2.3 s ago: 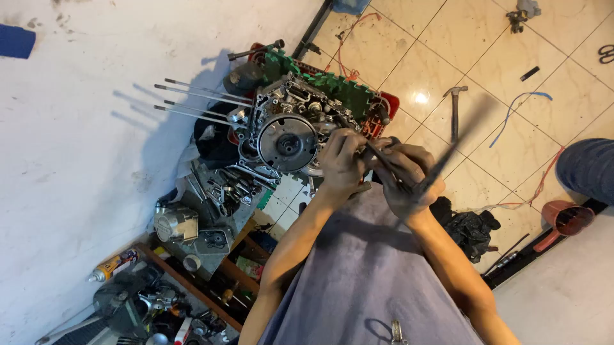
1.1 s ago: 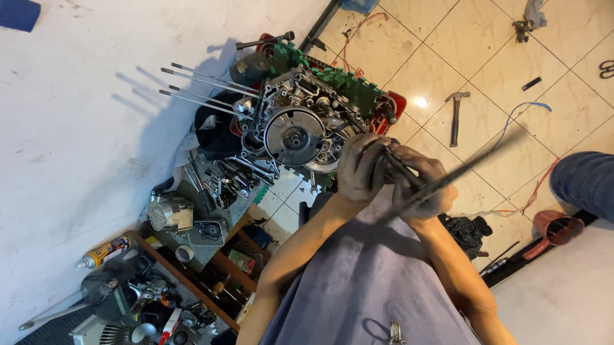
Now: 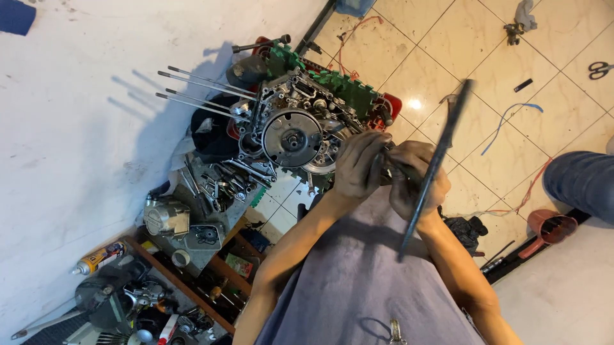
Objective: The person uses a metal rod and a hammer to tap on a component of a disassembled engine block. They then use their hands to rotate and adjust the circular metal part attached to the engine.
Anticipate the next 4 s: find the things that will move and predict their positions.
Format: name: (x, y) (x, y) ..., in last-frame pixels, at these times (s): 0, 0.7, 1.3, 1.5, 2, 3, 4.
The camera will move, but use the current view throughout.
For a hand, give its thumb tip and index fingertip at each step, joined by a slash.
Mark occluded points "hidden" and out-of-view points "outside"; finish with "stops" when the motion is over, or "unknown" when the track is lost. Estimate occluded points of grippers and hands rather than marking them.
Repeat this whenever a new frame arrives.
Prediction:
black T-handle socket wrench: (403, 169) (393, 172) (397, 162) (398, 160) (391, 171) (400, 167) (407, 171)
left hand: (377, 153)/(383, 136) (375, 153)/(373, 139) (365, 158)/(379, 138) (373, 150)/(373, 136) (375, 145)/(371, 136) (379, 157)/(380, 138) (380, 155)/(385, 141)
right hand: (394, 155)/(399, 150) (386, 167)/(387, 156) (392, 156)/(401, 140) (392, 155)/(408, 149) (381, 162)/(391, 154) (395, 163)/(406, 143) (400, 172)/(406, 158)

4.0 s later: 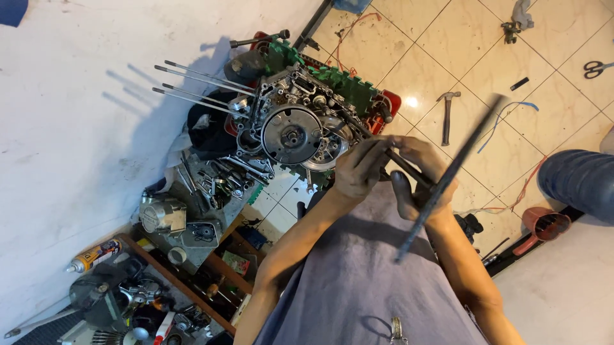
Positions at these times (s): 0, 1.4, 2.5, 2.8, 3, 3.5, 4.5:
black T-handle socket wrench: (408, 169) (408, 182) (412, 180) (411, 177) (409, 175) (407, 164) (412, 162)
left hand: (380, 154)/(386, 139) (397, 178)/(407, 167) (388, 166)/(401, 156) (383, 163)/(400, 149) (380, 163)/(394, 147) (392, 154)/(389, 148) (384, 157)/(394, 142)
right hand: (401, 170)/(407, 155) (353, 120)/(344, 106) (354, 124)/(341, 109) (353, 124)/(341, 109) (351, 126)/(343, 109) (407, 168)/(420, 161) (409, 166)/(434, 149)

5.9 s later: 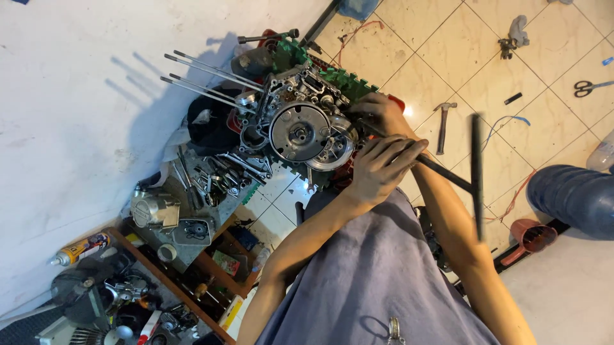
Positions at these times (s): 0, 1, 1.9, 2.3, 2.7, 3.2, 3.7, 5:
black T-handle socket wrench: (430, 164) (417, 178) (434, 191) (396, 173) (275, 191) (270, 182) (271, 246) (258, 197)
small metal bolt: hidden hidden hidden hidden (390, 135) (349, 158) (295, 229) (219, 194)
left hand: (415, 157)/(424, 139) (424, 166)/(420, 159) (424, 185)/(429, 175) (392, 172)/(403, 166) (299, 182)/(301, 174) (308, 183)/(302, 176) (287, 231)/(287, 227) (218, 189)/(216, 190)
right hand: (360, 120)/(350, 107) (393, 111)/(383, 105) (413, 151)/(403, 140) (399, 150)/(395, 140) (392, 139)/(387, 134) (356, 156)/(358, 135) (300, 231)/(294, 223) (258, 229)/(263, 233)

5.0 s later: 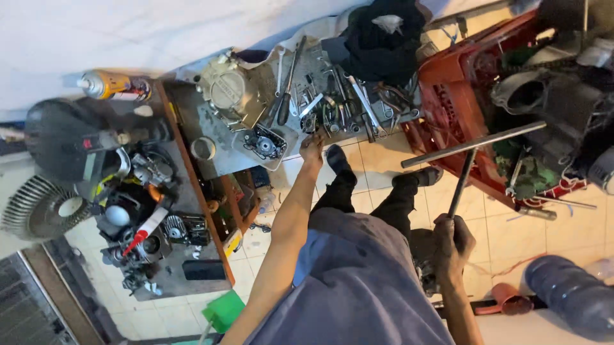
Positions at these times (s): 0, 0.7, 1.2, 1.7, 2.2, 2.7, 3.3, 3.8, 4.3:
black T-handle socket wrench: (463, 180) (479, 179) (581, 266) outside outside outside outside outside outside
left hand: (318, 128)/(312, 127) (329, 137)/(321, 135) (356, 159)/(356, 159) (501, 159)/(492, 149) (589, 138)/(549, 108) outside (603, 139)/(592, 85) outside/(605, 86) outside
right hand: (448, 217)/(436, 221) (463, 218)/(448, 220) (572, 248)/(545, 247) outside outside outside outside outside (613, 148)/outside

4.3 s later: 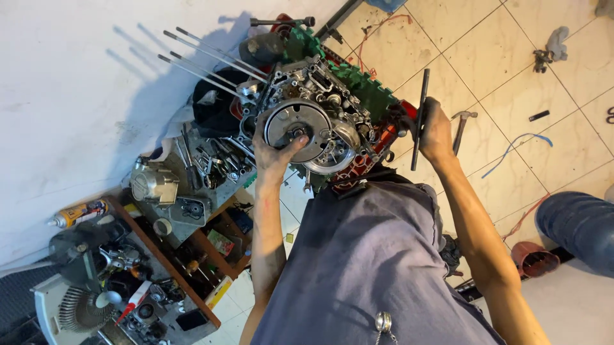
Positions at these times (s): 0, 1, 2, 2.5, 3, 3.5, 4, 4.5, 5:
dark metal shaft with gear: hidden hidden hidden (355, 137) (394, 136) (394, 133) (395, 131) (395, 129) (375, 212)
left hand: (308, 140)/(281, 110) (302, 150)/(279, 116) (306, 154)/(280, 122) (288, 136)/(274, 116) (288, 127)/(276, 109) (282, 119)/(274, 107) (291, 185)/(291, 182) (318, 196)/(314, 192) (327, 208)/(332, 203)
right hand: (405, 119)/(425, 102) (314, 153)/(327, 114) (316, 151)/(323, 128) (343, 130)/(341, 121) (396, 143)/(394, 140) (361, 189)/(358, 173) (364, 175)/(367, 164) (394, 127)/(401, 115) (381, 225)/(383, 227)

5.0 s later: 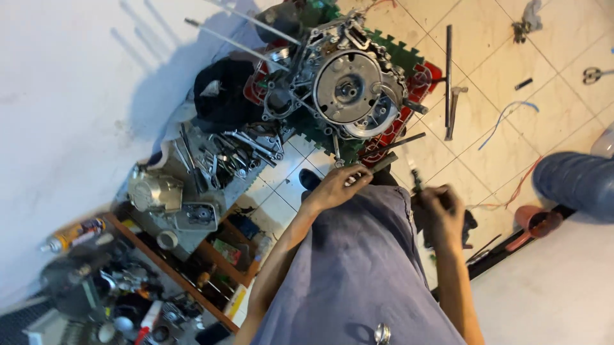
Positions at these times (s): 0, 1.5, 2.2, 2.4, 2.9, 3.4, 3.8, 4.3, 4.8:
dark metal shaft with gear: (416, 180) (376, 180) (371, 203) (380, 204) (381, 226) (381, 181) (370, 152) (370, 161) (374, 172)
left hand: (368, 182)/(370, 177) (356, 161)/(386, 161) (380, 188)/(385, 185) (383, 186)/(390, 184) (286, 177)/(290, 174) (284, 192)/(286, 188) (351, 158)/(359, 144) (362, 150)/(374, 141) (365, 149)/(375, 141)
right hand: (425, 191)/(427, 193) (378, 174)/(379, 176) (371, 219)/(372, 202) (381, 220)/(376, 202) (381, 240)/(383, 226) (382, 195)/(377, 186) (371, 168)/(372, 160) (372, 170)/(370, 166) (389, 168)/(386, 162)

